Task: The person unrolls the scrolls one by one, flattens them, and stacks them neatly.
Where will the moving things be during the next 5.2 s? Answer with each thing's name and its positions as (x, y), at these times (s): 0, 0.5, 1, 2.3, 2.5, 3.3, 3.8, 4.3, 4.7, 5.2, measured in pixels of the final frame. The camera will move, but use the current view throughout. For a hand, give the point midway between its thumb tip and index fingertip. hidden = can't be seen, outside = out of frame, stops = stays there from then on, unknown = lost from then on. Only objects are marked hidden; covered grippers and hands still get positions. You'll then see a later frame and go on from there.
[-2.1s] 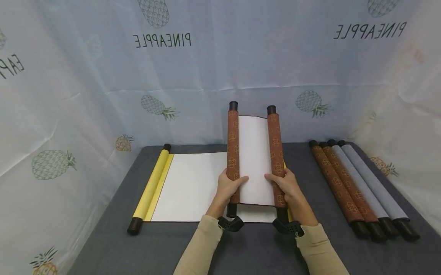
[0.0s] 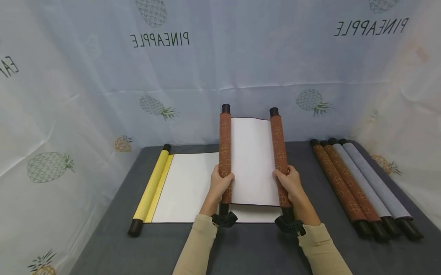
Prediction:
left hand: (229, 170) (228, 169) (224, 168) (216, 167) (217, 167) (213, 168) (211, 171) (209, 169) stops
right hand: (282, 170) (283, 170) (285, 171) (284, 170) (283, 170) (292, 169) (291, 170) (294, 168) stops

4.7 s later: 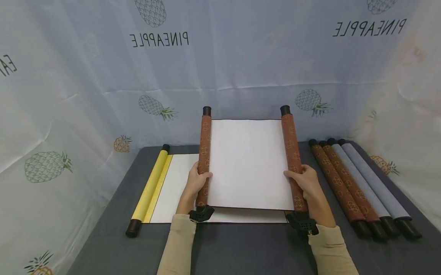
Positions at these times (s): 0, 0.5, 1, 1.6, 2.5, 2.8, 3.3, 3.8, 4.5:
left hand: (206, 167) (205, 168) (205, 166) (205, 166) (202, 166) (198, 165) stops
right hand: (294, 171) (295, 171) (298, 168) (302, 167) (308, 167) (306, 167) (309, 166) (309, 167) (314, 169)

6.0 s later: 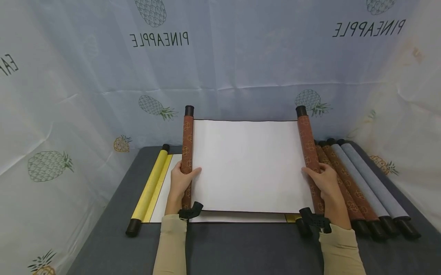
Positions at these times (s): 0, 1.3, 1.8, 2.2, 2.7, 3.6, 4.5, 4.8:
left hand: (193, 165) (187, 166) (184, 161) (181, 159) (177, 162) (174, 163) (168, 161) (166, 161)
right hand: (314, 166) (322, 168) (327, 167) (329, 164) (321, 166) (326, 166) stops

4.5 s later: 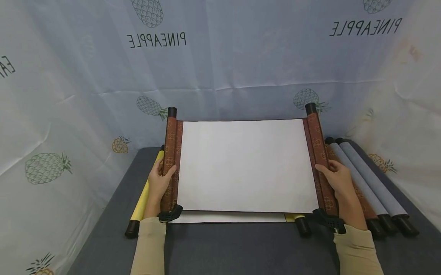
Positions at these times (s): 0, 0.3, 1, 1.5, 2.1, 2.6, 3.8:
brown patterned scroll: (245, 164) (244, 164) (241, 166) (238, 172) (236, 182) (234, 183) (233, 185)
left hand: (167, 161) (165, 162) (158, 160) (157, 162) (159, 177) stops
right hand: (323, 163) (325, 162) (328, 161) (323, 166) (314, 176) (309, 179) (306, 180)

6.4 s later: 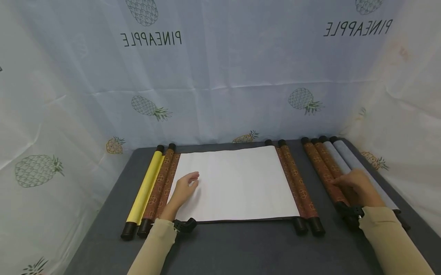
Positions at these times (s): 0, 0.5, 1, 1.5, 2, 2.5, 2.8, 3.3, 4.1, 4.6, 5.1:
brown patterned scroll: (333, 176) (331, 175) (328, 174) (325, 165) (307, 157) (278, 156) (260, 158) (243, 162) stops
left hand: (197, 179) (205, 175) (210, 175) (213, 171) (216, 169) (230, 168) (240, 168) (241, 172) (237, 172) (228, 168) (228, 167)

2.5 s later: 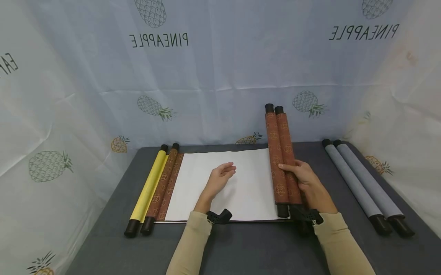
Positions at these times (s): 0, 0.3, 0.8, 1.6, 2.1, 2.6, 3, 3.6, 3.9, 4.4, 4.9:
brown patterned scroll: (282, 158) (264, 159) (246, 163) (242, 162) (243, 164) stops
left hand: (234, 168) (244, 169) (244, 173) (241, 173) (231, 169) (232, 168) (237, 169) (236, 172) (233, 173) (228, 169) (227, 171)
right hand: (285, 163) (266, 164) (249, 168) (249, 167) (255, 166) (259, 166) (254, 166) (258, 168) (259, 168) (263, 168) (265, 168)

